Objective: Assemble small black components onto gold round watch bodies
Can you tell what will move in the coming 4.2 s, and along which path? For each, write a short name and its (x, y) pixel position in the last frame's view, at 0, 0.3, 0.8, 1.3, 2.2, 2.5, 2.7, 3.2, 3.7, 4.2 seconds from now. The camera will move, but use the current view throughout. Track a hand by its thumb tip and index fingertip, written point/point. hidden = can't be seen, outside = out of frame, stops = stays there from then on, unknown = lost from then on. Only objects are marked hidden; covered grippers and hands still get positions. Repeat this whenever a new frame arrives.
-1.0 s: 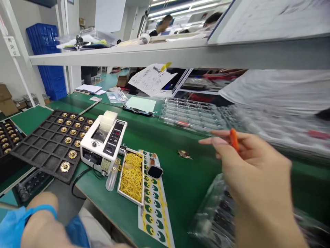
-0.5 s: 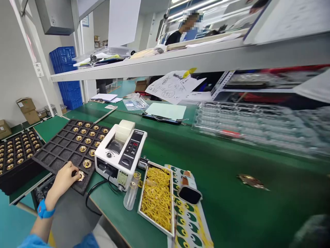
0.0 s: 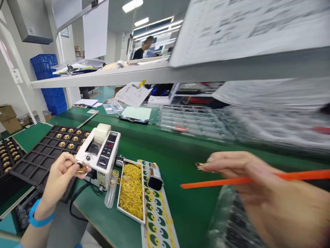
orange plastic pry stick: (258, 179) hidden (310, 192) (242, 210) (203, 194) (309, 201) outside (222, 193) (229, 173) (195, 163)
gold round watch body: (82, 168) (161, 149) (181, 144) (169, 144) (170, 148) (173, 152) (173, 155) (175, 157) (183, 161) (154, 131)
left hand: (80, 161)/(77, 164) (165, 145)/(167, 135) (173, 143)/(190, 129) (169, 140)/(177, 128) (183, 157)/(179, 133) (190, 155)/(188, 142) (186, 159)/(188, 149) (184, 157)/(191, 152) (181, 167)/(198, 151) (160, 139)/(156, 122)

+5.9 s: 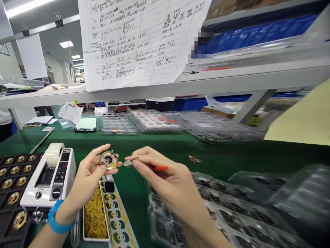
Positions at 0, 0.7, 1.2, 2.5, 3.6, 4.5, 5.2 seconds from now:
orange plastic pry stick: (159, 168) (158, 164) (154, 167) (141, 168) (144, 184) stops
gold round watch body: (109, 160) (121, 163) (121, 164) (116, 164) (115, 167) stops
left hand: (110, 163)/(111, 145) (119, 169)/(122, 150) (119, 171)/(122, 152) (118, 164)/(117, 158) (122, 166)/(116, 158) (116, 171)/(121, 161) (117, 172)/(121, 162)
right hand: (132, 158)/(128, 167) (129, 161)/(130, 170) (127, 163)/(126, 170) (120, 162)/(121, 161) (123, 164)/(118, 165) (122, 166)/(118, 167) (124, 166)/(121, 169)

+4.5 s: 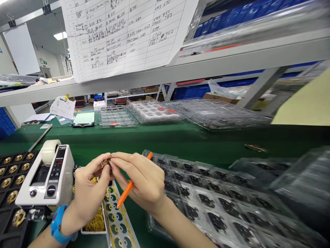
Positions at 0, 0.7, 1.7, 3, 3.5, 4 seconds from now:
orange plastic pry stick: (134, 181) (135, 181) (140, 190) hidden (153, 174) (134, 163)
gold round watch body: (106, 164) (108, 163) (101, 171) hidden (120, 160) (113, 172)
left hand: (109, 166)/(114, 156) (110, 167)/(113, 157) (108, 173)/(104, 173) (43, 227)/(57, 226) (50, 224)/(54, 235) (109, 175)/(103, 190)
right hand: (114, 161)/(109, 162) (116, 161)/(112, 164) (114, 169)/(112, 176) unknown

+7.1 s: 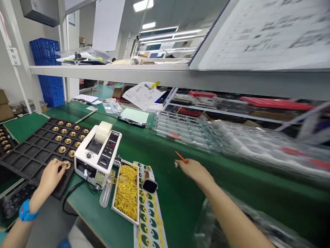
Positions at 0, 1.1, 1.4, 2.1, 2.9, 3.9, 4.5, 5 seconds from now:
orange plastic pry stick: (181, 158) hidden hidden hidden (304, 237) (237, 197) (294, 218) (240, 192)
gold round watch body: (177, 164) outside stops
gold round watch body: (66, 165) (215, 156) (261, 159) (235, 151) (218, 155) (226, 170) (201, 151) (199, 154)
left hand: (65, 166)/(67, 168) (207, 156)/(196, 141) (214, 159)/(227, 138) (204, 151)/(209, 133) (200, 152)/(201, 142) (198, 175)/(212, 160) (180, 158)/(191, 142) (182, 160)/(196, 145)

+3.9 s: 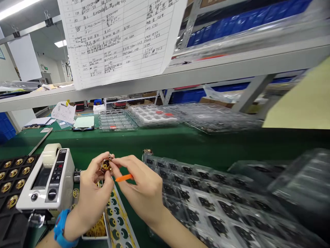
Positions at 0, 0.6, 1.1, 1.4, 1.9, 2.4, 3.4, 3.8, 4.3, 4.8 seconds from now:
orange plastic pry stick: (124, 178) (142, 178) (128, 171) (128, 173) (96, 178) (111, 178) (160, 142) (135, 159) (134, 160) (132, 162)
gold round watch body: (106, 165) (99, 153) (98, 157) (101, 160) (85, 151) (85, 154) (96, 160) (100, 160) (108, 161) (109, 163)
small black component: hidden hidden hidden hidden hidden hidden (143, 139) (109, 161) stops
left hand: (110, 171)/(111, 154) (99, 161)/(100, 145) (98, 163)/(101, 147) (101, 165)/(105, 150) (86, 156)/(88, 141) (89, 158)/(90, 143) (97, 163)/(100, 148) (108, 164)/(105, 146) (110, 168)/(112, 149) (111, 173)/(114, 152)
right hand: (115, 164)/(111, 166) (115, 170)/(121, 181) (108, 163)/(108, 164) (111, 165)/(110, 174) (96, 179)/(94, 180) (122, 178)/(111, 174) (144, 141)/(143, 145) (114, 156)/(114, 166) (114, 158)/(114, 168) (115, 159)/(116, 169)

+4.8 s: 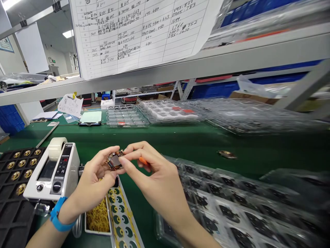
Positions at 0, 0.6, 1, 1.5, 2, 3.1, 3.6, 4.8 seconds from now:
orange plastic pry stick: (143, 161) (131, 168) (132, 161) (133, 172) (143, 183) (139, 185) (145, 180) (136, 174)
gold round watch body: (115, 161) (111, 158) (111, 160) (110, 162) (112, 162) (109, 166) (107, 168) (104, 169)
small black component: (115, 161) (111, 159) (109, 157) hidden hidden hidden hidden hidden
left hand: (118, 172)/(123, 149) (114, 161)/(117, 153) (114, 159)/(114, 152) (105, 163)/(112, 165) (122, 166)/(114, 155) (117, 168)/(119, 159) (118, 167)/(111, 165) (100, 171)/(107, 174)
right hand: (123, 157)/(123, 167) (119, 158)/(120, 167) (117, 157)/(115, 159) (119, 161)/(115, 162) (120, 160)/(115, 162) (120, 163)/(115, 166) (120, 162)/(117, 168) (109, 171)/(111, 179)

